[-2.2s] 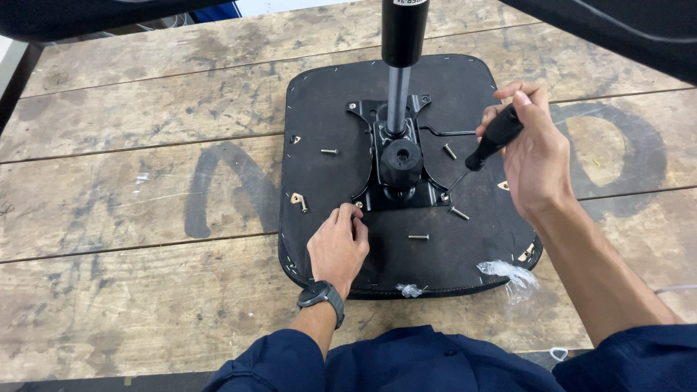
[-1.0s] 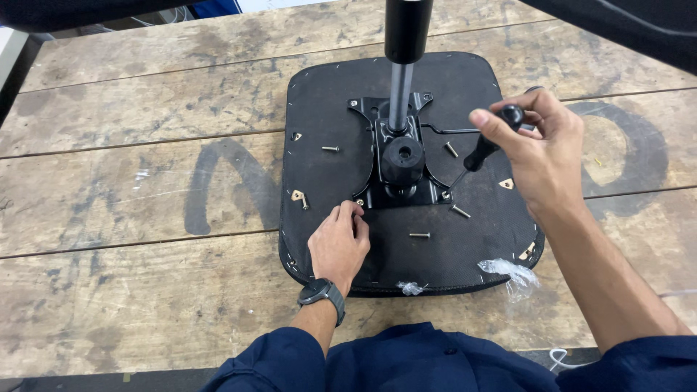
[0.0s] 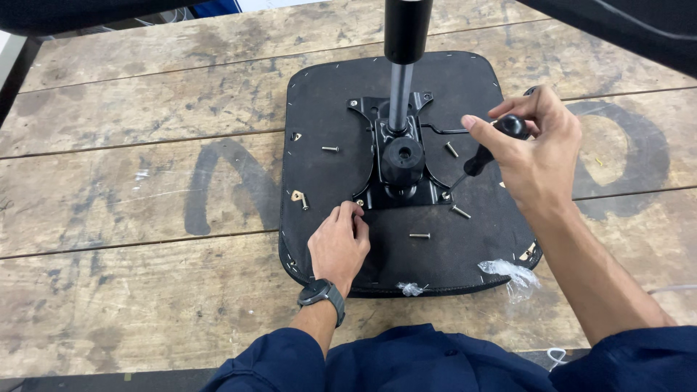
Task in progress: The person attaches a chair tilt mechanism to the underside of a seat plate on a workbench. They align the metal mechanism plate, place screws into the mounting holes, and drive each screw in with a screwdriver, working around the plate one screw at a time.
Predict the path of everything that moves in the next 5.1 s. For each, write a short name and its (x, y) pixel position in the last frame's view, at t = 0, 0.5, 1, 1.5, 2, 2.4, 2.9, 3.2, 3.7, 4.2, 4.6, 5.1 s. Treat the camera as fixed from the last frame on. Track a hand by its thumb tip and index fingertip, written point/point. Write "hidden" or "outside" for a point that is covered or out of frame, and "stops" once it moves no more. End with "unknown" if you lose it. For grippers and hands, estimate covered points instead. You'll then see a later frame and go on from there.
black-handled screwdriver: (485, 155) (480, 142) (489, 158) (488, 154) (480, 153) (485, 151) (474, 143) (483, 140) (491, 156) (480, 147) (486, 149) (498, 155)
right hand: (474, 120)/(510, 125) (500, 97)/(493, 87) (482, 119)/(502, 129) (477, 100)/(487, 123) (465, 135)/(485, 146) (486, 89)/(491, 119) (474, 84)/(470, 105) (481, 145)/(500, 112) (488, 140)/(540, 147) (469, 137)/(496, 133) (480, 154)/(483, 125) (502, 128)/(520, 133)

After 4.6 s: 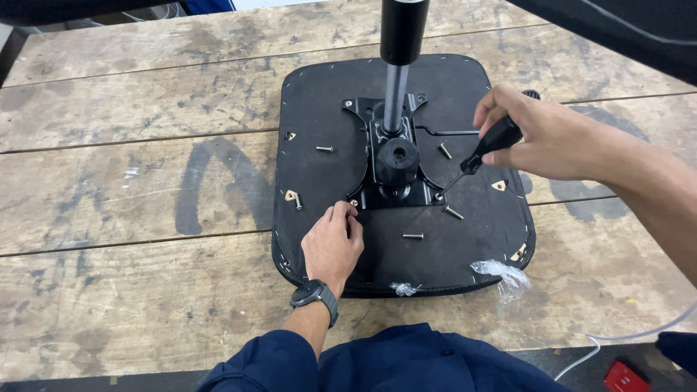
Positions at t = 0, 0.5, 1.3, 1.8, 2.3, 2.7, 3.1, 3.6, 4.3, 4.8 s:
black-handled screwdriver: (482, 151) (493, 157) (482, 159) (485, 152) (487, 151) (490, 154) (478, 156) (465, 154) (474, 155) (481, 151)
right hand: (477, 156)/(479, 128) (498, 131)/(515, 135) (476, 135)/(512, 139) (485, 137)/(512, 136) (501, 150)/(504, 139) (488, 128)/(522, 149) (481, 157)/(490, 141) (457, 150)/(465, 122) (466, 168)/(487, 120) (472, 148)/(507, 106)

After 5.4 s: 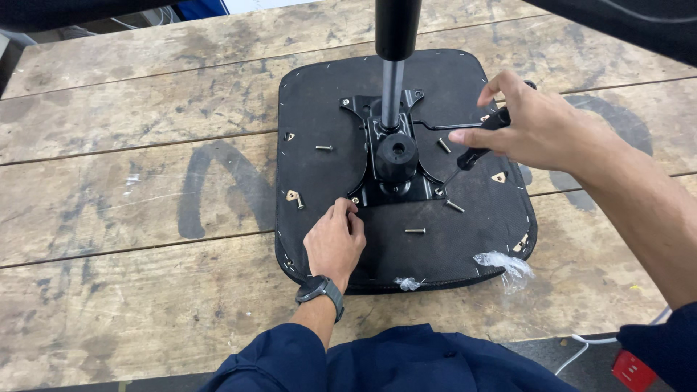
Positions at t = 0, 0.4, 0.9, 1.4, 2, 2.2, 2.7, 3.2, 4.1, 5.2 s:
black-handled screwdriver: (476, 149) (484, 148) (486, 148) (488, 153) (501, 170) (492, 172) (480, 159) (495, 164) (482, 153) (503, 168)
right hand: (466, 140)/(494, 107) (484, 136)/(495, 136) (490, 145)/(506, 132) (489, 138)/(520, 148) (498, 145)/(527, 171) (490, 164)/(516, 144) (483, 160)/(492, 142) (499, 139)/(534, 160) (489, 152)/(502, 135) (511, 141)/(524, 152)

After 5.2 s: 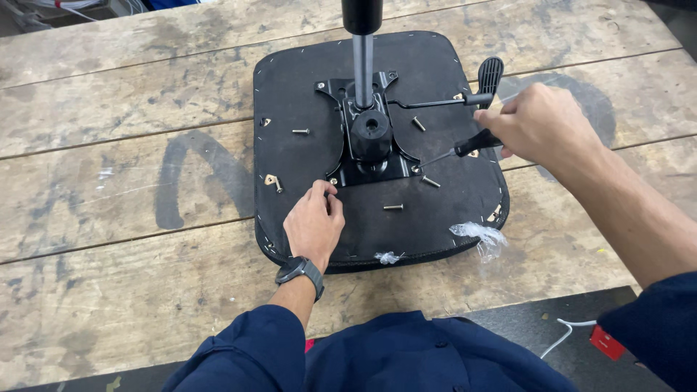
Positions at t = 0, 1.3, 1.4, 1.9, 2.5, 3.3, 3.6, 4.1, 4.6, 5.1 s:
black-handled screwdriver: (475, 144) (493, 183) (492, 180) (485, 183) (471, 183) (425, 179) (426, 182) stops
silver screw: (301, 132) (301, 132) (301, 132) (301, 132) (301, 132) (300, 138) (298, 134) (280, 128) (264, 123) (265, 124)
left hand: (332, 197)/(331, 193) (363, 214)/(359, 206) (387, 217)/(376, 203) (403, 205)/(396, 204) (395, 209)/(384, 200) (311, 139)/(293, 135) (311, 138)/(297, 136) (299, 133)/(298, 134) (255, 125)/(259, 123) (258, 125)/(260, 126)
right hand: (480, 116)/(494, 127) (554, 166)/(527, 177) (553, 167)/(529, 179) (543, 170)/(523, 184) (521, 164)/(506, 175) (461, 146)/(454, 159) (462, 149)/(454, 164) (461, 150)/(452, 167) stops

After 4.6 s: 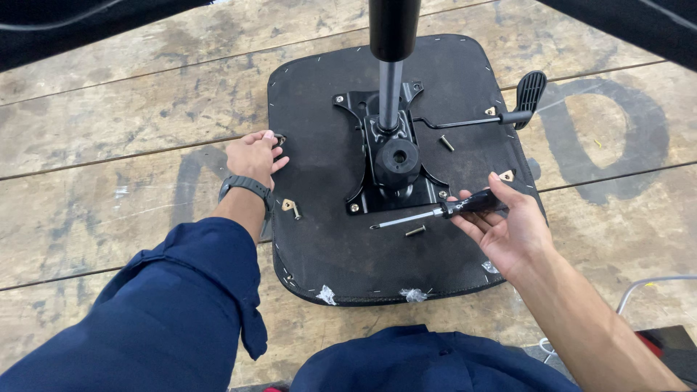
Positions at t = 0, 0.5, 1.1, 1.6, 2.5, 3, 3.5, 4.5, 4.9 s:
black-handled screwdriver: (453, 209) (452, 210) (447, 212) (440, 206) (392, 188) (234, 112) (224, 100) (216, 97) (220, 93)
left hand: (267, 137)/(272, 134) (270, 137)/(273, 138) (275, 137)/(275, 138) (309, 137)/(310, 141) (415, 177)/(406, 166) (217, 81)/(213, 85) (199, 63)/(177, 50) (185, 61)/(159, 40) (191, 57)/(165, 37)
right hand: (496, 177)/(484, 191) (495, 178)/(481, 192) (487, 177)/(478, 191) (472, 186)/(470, 183) (401, 216)/(428, 152) (426, 273)/(432, 236) (428, 283)/(432, 243) (430, 268)/(435, 252) (428, 265)/(434, 252)

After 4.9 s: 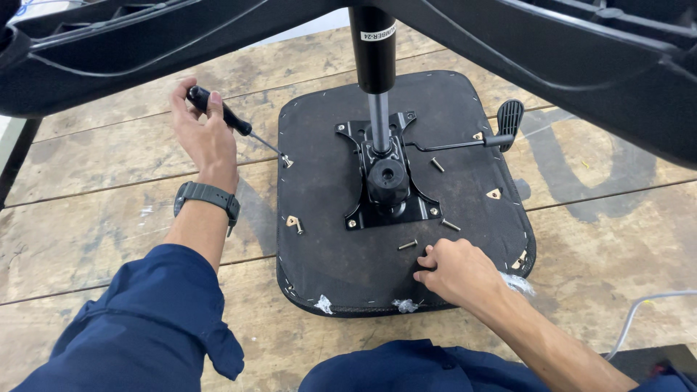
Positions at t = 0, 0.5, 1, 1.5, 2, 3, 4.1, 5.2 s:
black-handled screwdriver: (237, 123) (244, 120) (250, 120) (252, 120) (250, 120) (255, 113) (254, 116) (270, 142)
left hand: (216, 95)/(196, 79) (224, 91)/(211, 67) (238, 79)/(230, 72) (235, 82)/(231, 76) (231, 77)/(231, 75) (246, 80)/(242, 65) (244, 81)/(241, 66) (283, 157)/(262, 156)

